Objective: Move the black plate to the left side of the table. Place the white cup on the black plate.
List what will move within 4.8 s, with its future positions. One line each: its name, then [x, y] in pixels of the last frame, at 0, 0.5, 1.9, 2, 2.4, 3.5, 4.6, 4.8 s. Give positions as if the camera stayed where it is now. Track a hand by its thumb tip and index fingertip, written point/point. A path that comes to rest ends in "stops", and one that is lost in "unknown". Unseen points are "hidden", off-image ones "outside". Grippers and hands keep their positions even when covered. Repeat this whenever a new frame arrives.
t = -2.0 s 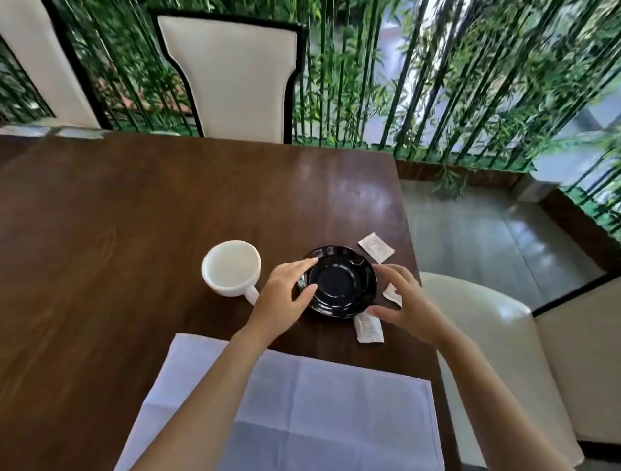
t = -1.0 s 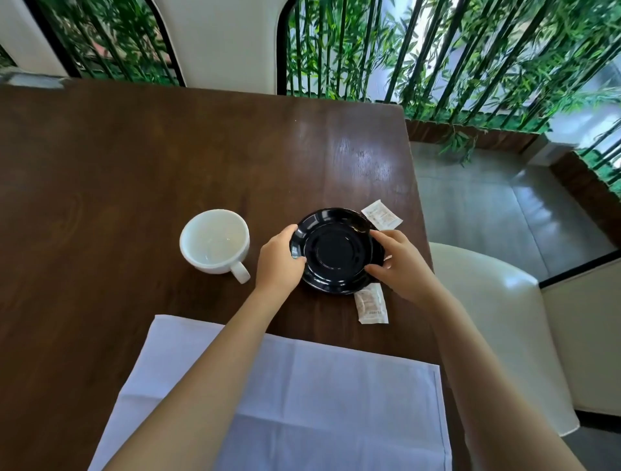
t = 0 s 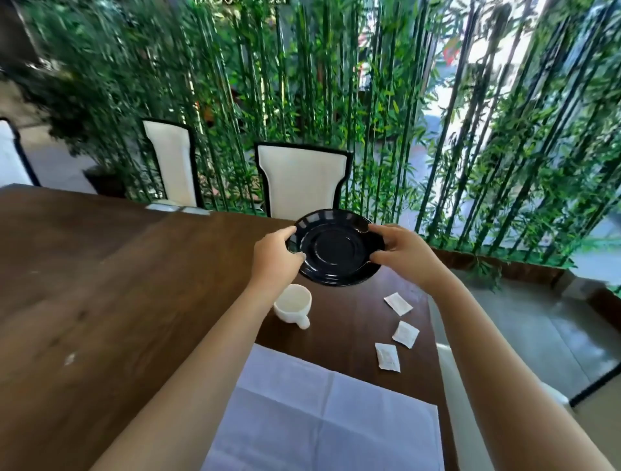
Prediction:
black plate: [334, 247] [221, 261] outside outside outside outside stops
left hand: [301, 252]/[292, 222] [177, 277]/[161, 243] outside outside outside [172, 456]/[178, 427] [264, 350]/[268, 332] [261, 334]/[264, 314]
right hand: [371, 257]/[365, 225] [265, 262]/[255, 232] outside/[106, 455] outside/[109, 455] outside/[107, 449] [239, 435]/[242, 412] [332, 360]/[331, 346] [323, 349]/[322, 335]

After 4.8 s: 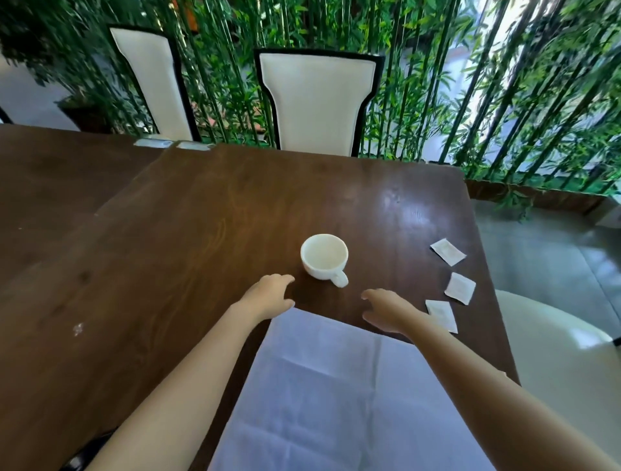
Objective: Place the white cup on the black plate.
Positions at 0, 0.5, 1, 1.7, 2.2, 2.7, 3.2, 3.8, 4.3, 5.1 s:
white cup: [324, 257] [325, 257] [326, 257] [320, 230] [238, 267] [65, 416] outside outside stops
left hand: [293, 297]/[293, 273] [320, 285]/[310, 245] [326, 280]/[312, 245] [325, 254]/[302, 214] [251, 297]/[210, 242] [101, 444]/[39, 380] outside outside outside outside
right hand: [366, 311]/[362, 293] [337, 280]/[344, 273] [341, 280]/[341, 284] [339, 253]/[339, 258] [273, 285]/[271, 304] [119, 421]/[125, 444] outside outside outside outside

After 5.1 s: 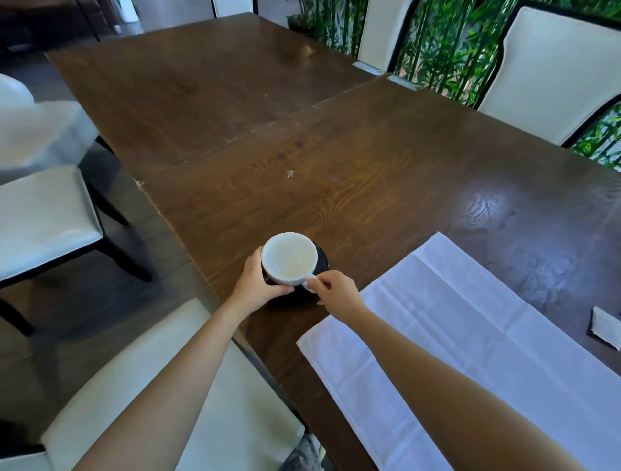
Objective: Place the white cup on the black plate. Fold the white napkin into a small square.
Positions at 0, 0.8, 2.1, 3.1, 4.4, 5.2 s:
white cloth napkin: [466, 357] [466, 357] [452, 387] [453, 388] [499, 350] [472, 353]
left hand: [295, 285]/[274, 244] [310, 248]/[299, 209] [441, 460]/[444, 396] outside/[425, 439] [461, 247]/[466, 260] [451, 253]/[456, 254]
right hand: [307, 275]/[311, 291] [369, 284]/[371, 277] outside/[507, 433] outside outside [612, 385]/[614, 378]

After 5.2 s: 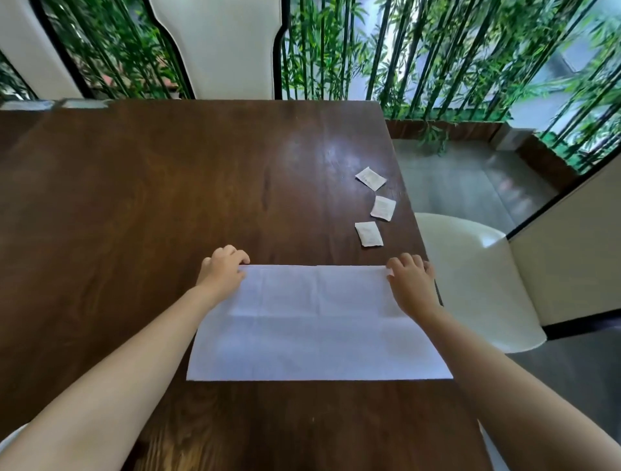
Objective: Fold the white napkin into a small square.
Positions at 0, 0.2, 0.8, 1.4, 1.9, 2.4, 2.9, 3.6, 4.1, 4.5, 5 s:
white cloth napkin: [318, 322] [318, 322] [316, 321] [314, 322] [314, 321] [314, 298] [307, 250] [304, 332] [301, 325] [299, 317] [297, 319]
left hand: [239, 266]/[246, 260] [242, 265]/[245, 264] [239, 271]/[240, 266] [236, 273]/[232, 274] [222, 269]/[223, 274] [212, 243]/[211, 248] [166, 203]/[168, 211] [159, 365]/[167, 371] [172, 320]/[175, 321] [184, 305]/[183, 307] [188, 314]/[177, 302]
right hand: [393, 276]/[391, 268] [392, 271]/[390, 263] [391, 267]/[393, 262] [389, 269]/[394, 272] [401, 265]/[403, 267] [414, 246]/[419, 253] [441, 214]/[446, 217] [437, 328]/[438, 330] [421, 291]/[418, 296] [402, 274]/[403, 277] [402, 282]/[408, 275]

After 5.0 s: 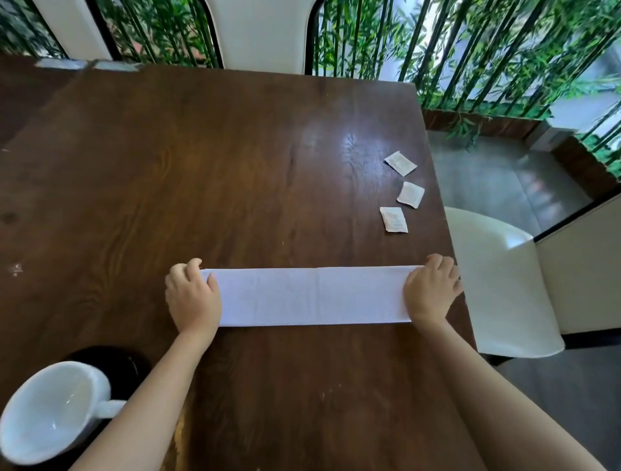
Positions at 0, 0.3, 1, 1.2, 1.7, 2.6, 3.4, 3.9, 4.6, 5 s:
white cloth napkin: [313, 296] [319, 296] [319, 296] [319, 296] [319, 296] [315, 308] [284, 307] [281, 306] stops
left hand: [207, 280]/[197, 267] [264, 287]/[261, 264] [253, 285]/[242, 257] [253, 285]/[242, 258] [266, 285]/[257, 255] [336, 332]/[329, 301] [317, 283]/[318, 285] [323, 287]/[317, 281] [321, 289]/[318, 271] [324, 290]/[322, 267]
right hand: [425, 270]/[431, 264] [274, 287]/[271, 262] [386, 280]/[396, 256] [392, 281]/[404, 257] [411, 281]/[422, 256] [438, 306]/[431, 308] [326, 320]/[333, 324] [325, 326]/[330, 330] [333, 330]/[328, 328] [348, 309]/[358, 276]

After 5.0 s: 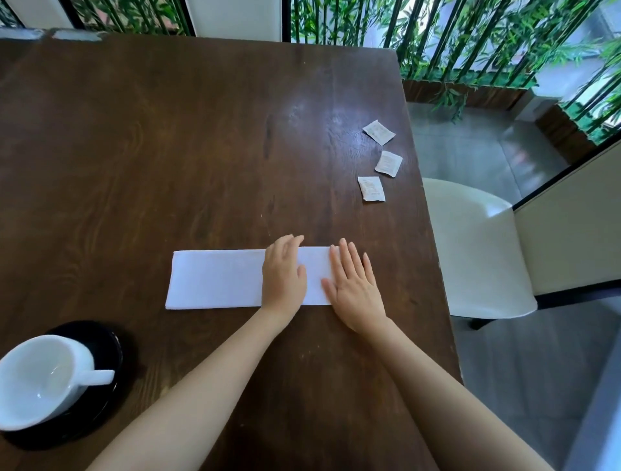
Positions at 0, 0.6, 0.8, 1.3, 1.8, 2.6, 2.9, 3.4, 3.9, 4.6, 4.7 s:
white cloth napkin: [258, 278] [258, 278] [258, 278] [258, 278] [258, 278] [269, 288] [289, 280] [291, 280] [290, 278] [285, 297] [284, 298]
left hand: [302, 259]/[300, 236] [308, 274]/[299, 245] [307, 273]/[298, 245] [306, 275]/[298, 245] [249, 275]/[226, 248] [191, 275]/[193, 273] [263, 278]/[262, 271] [286, 297]/[283, 283] [299, 304]/[292, 290] [284, 310]/[281, 303] [284, 311]/[280, 306]
right hand: [326, 276]/[336, 244] [329, 273]/[339, 243] [347, 260]/[364, 237] [317, 279]/[325, 248] [310, 286]/[323, 248] [309, 285]/[323, 247] [310, 286]/[324, 247] [311, 286]/[324, 247] [311, 286]/[324, 247] [331, 288]/[326, 272] [311, 281]/[302, 260]

